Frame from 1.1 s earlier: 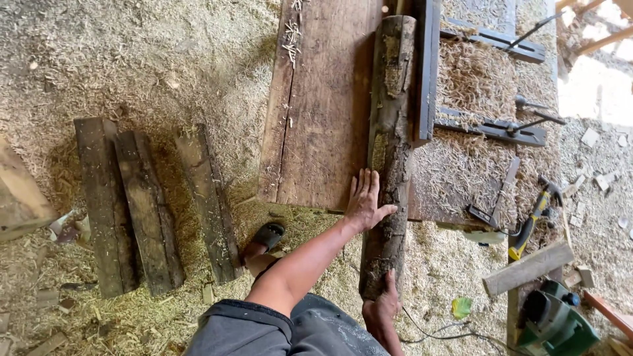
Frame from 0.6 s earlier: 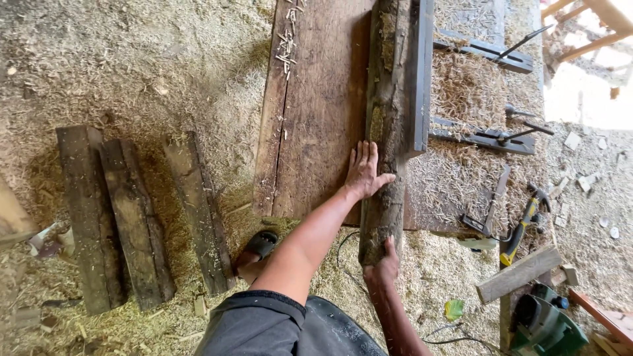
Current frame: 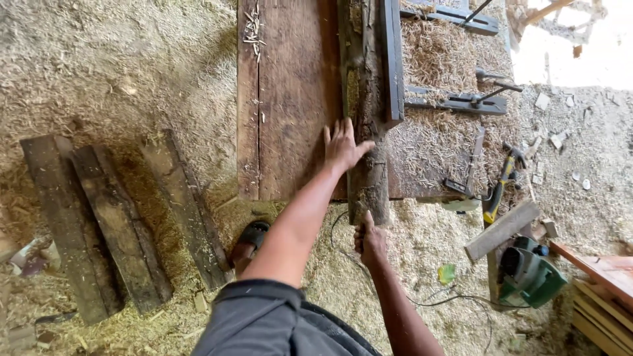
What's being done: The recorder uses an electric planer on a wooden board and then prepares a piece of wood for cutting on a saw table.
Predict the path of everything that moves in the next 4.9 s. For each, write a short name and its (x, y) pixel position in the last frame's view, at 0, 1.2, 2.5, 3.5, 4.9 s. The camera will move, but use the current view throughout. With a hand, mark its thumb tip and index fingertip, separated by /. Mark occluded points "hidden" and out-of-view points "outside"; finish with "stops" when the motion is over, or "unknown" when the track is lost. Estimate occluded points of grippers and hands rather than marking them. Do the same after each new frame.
bark-covered log: (365, 87) (378, 32) (368, 28) (364, 15) outside
left hand: (375, 143)/(347, 115) (388, 136)/(363, 104) (360, 133)/(359, 111) (347, 113)/(355, 93) (346, 70)/(349, 49)
right hand: (367, 207)/(358, 226) (380, 147)/(375, 164) (388, 139)/(390, 105) (385, 122)/(386, 86) (377, 75)/(376, 37)

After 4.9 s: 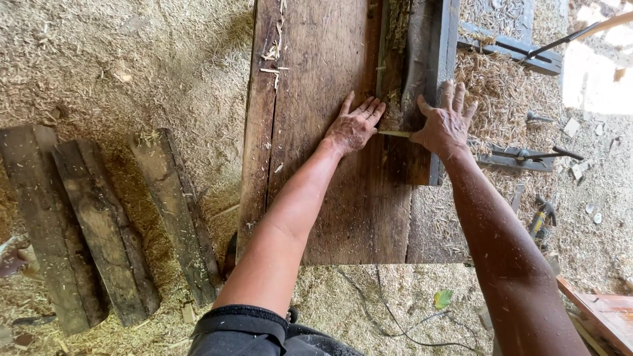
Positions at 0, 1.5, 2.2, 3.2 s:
bark-covered log: (405, 44) outside outside (336, 162)
long wood slab with pale face and bark edge: hidden outside outside (322, 266)
left hand: (374, 126)/(382, 103) (322, 48)/(319, 35) (321, 44)/(320, 19) (291, 351)/(304, 314)
right hand: (408, 143)/(419, 97) outside (394, 54)/(416, 24) (310, 260)/(329, 232)

